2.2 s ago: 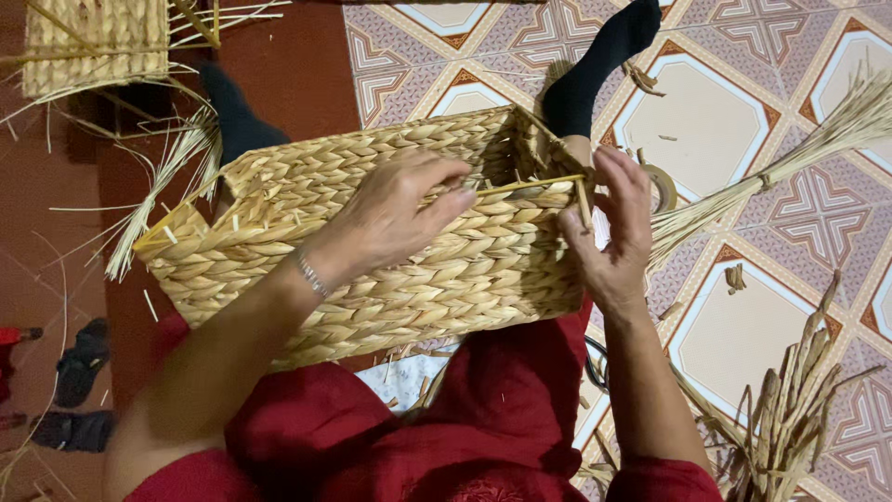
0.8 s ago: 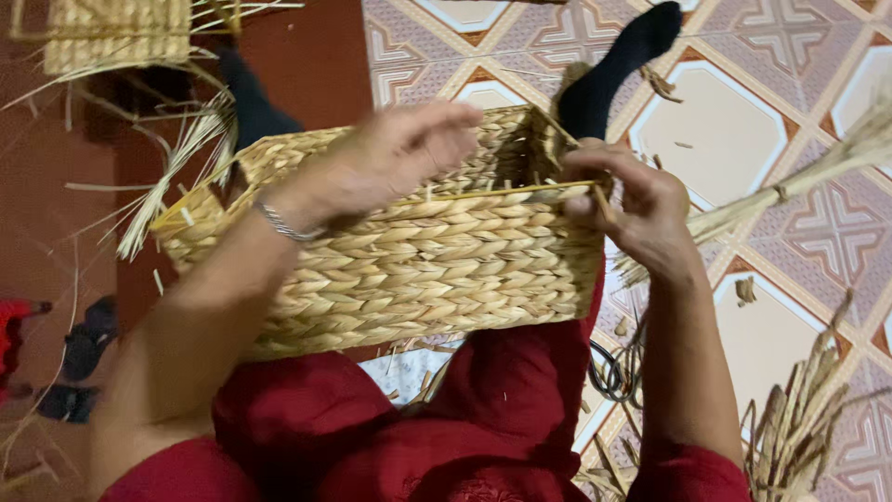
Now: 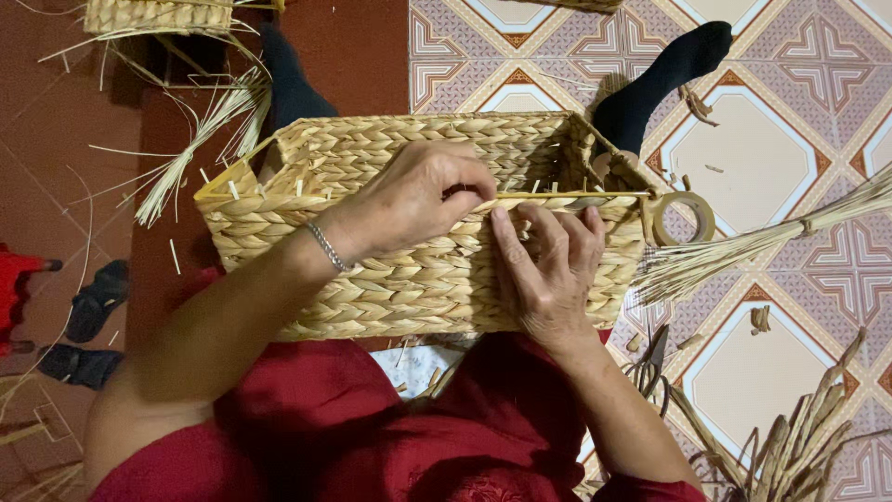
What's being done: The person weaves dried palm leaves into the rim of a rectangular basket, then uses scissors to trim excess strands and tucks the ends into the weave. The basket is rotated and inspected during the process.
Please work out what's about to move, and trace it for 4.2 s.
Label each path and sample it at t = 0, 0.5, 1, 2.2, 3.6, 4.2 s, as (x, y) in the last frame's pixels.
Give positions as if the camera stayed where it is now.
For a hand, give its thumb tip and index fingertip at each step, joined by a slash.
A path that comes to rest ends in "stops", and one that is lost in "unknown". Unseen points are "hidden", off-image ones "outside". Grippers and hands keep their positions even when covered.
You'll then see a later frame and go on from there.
rectangular woven basket: (418, 226) (422, 227) (426, 222) (429, 212) (438, 207) (422, 208)
left hand: (477, 194)/(485, 197) (479, 187)/(494, 172) (395, 165)/(405, 160) (367, 201)/(372, 171) (355, 202)/(368, 181) (271, 200)/(257, 177)
right hand: (500, 244)/(496, 211) (496, 244)/(497, 212) (502, 239)/(500, 209) (425, 226)/(401, 188) (435, 221)/(401, 185) (434, 207)/(403, 184)

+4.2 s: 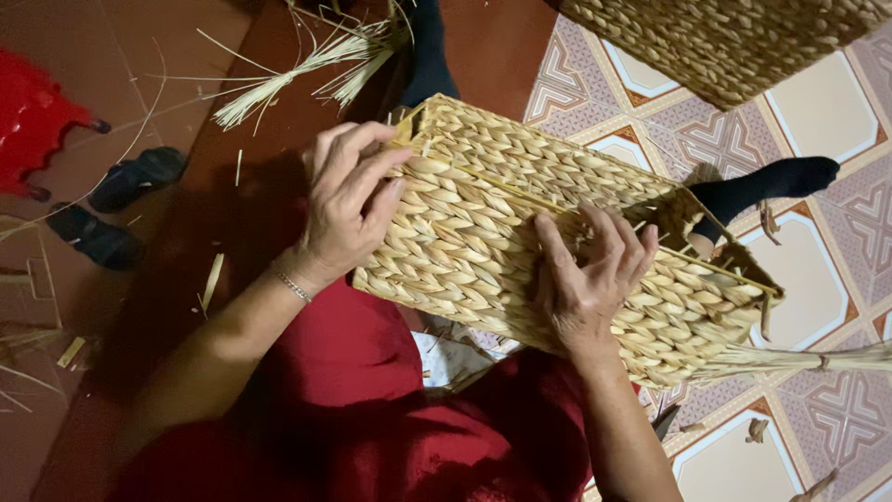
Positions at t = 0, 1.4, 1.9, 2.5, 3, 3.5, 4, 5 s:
left hand: (412, 181)/(417, 158) (446, 197)/(441, 154) (444, 205)/(443, 154) (419, 153)/(414, 125) (447, 143)/(434, 153) (450, 187)/(431, 193) (443, 184)/(438, 172) (545, 206)/(520, 212)
right hand: (549, 244)/(540, 216) (473, 201)/(483, 169) (449, 208)/(461, 164) (458, 249)/(459, 214) (474, 377)/(473, 367) (527, 369)/(504, 362) (525, 358)/(504, 363) (521, 355)/(496, 365)

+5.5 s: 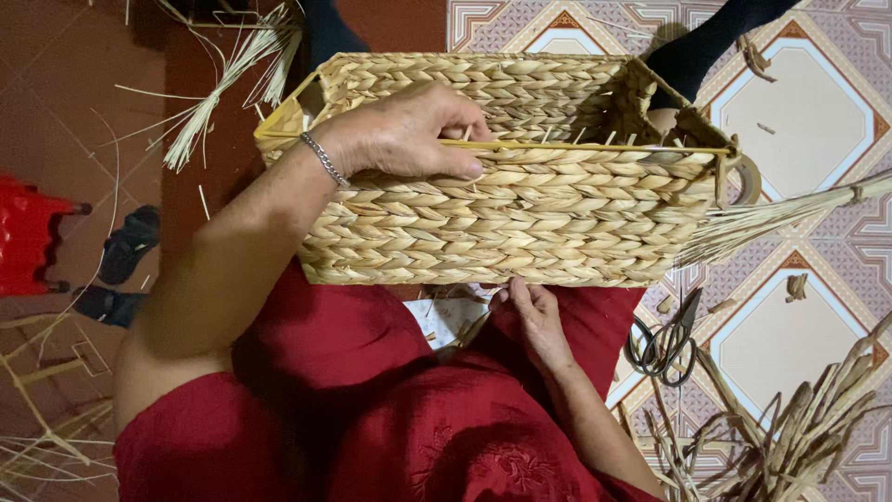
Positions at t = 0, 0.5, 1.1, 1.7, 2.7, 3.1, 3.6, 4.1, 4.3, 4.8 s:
rectangular woven basket: (495, 167) (485, 174) (460, 181) (506, 140) (525, 154) (525, 157) (521, 186) (532, 181) (519, 185) (519, 185)
bundle of dried brown leaves: (794, 425) (794, 425) (794, 425) (794, 425) (794, 425) (794, 425) (794, 425) outside outside outside
left hand: (477, 171)/(474, 154) (485, 162)/(480, 158) (484, 171)/(478, 152) (497, 245)/(484, 244) (675, 264)/(693, 261) (662, 247)/(673, 247) (583, 219)/(595, 218) (604, 226)/(617, 220) (642, 288)/(664, 280) (605, 419)/(617, 427)
right hand: (517, 281)/(501, 298) (508, 286)/(495, 302) (556, 297)/(534, 283) (585, 282)/(570, 290) (662, 299)/(645, 314) (634, 286)/(621, 279) (670, 384)/(669, 379) (710, 474)/outside (699, 467)/(723, 476) (650, 462)/(673, 461)

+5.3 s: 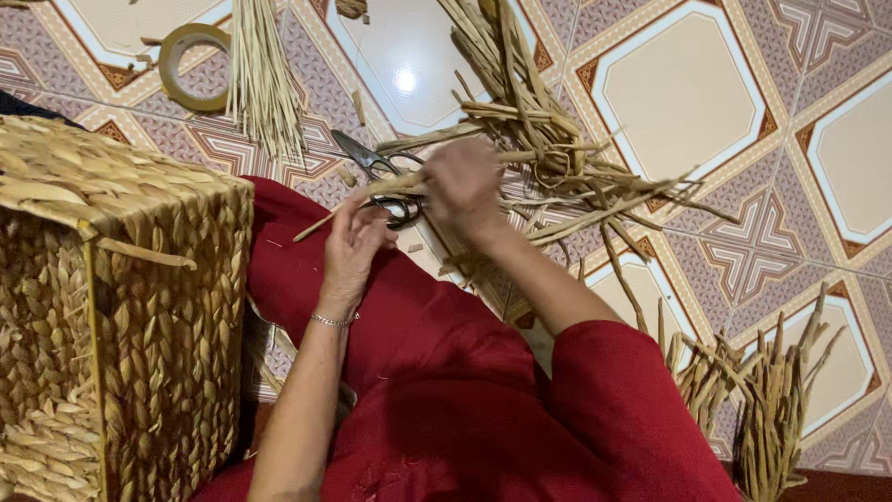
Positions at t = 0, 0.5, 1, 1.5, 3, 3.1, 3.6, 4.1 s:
bundle of dried brown leaves: (544, 125) (544, 125) (544, 125) (544, 125) (477, 120) (458, 119) (434, 118) (417, 128)
single dried leaf strand: (411, 181) (379, 208) (398, 197) (418, 272) (412, 236) (413, 234) (418, 228) (424, 196)
left hand: (377, 222)/(369, 202) (268, 212)/(299, 207) (272, 204)/(284, 195) (316, 210)/(319, 201) (335, 206)/(337, 191) (335, 203)/(339, 187) (336, 188)/(346, 174) (337, 159)/(312, 136)
right hand: (417, 163)/(427, 168) (434, 202)/(440, 194) (576, 154)/(581, 159) (614, 216)/(629, 207) (476, 112)/(474, 98) (462, 107)/(457, 97) (455, 88)/(452, 78) (456, 72)/(464, 25)

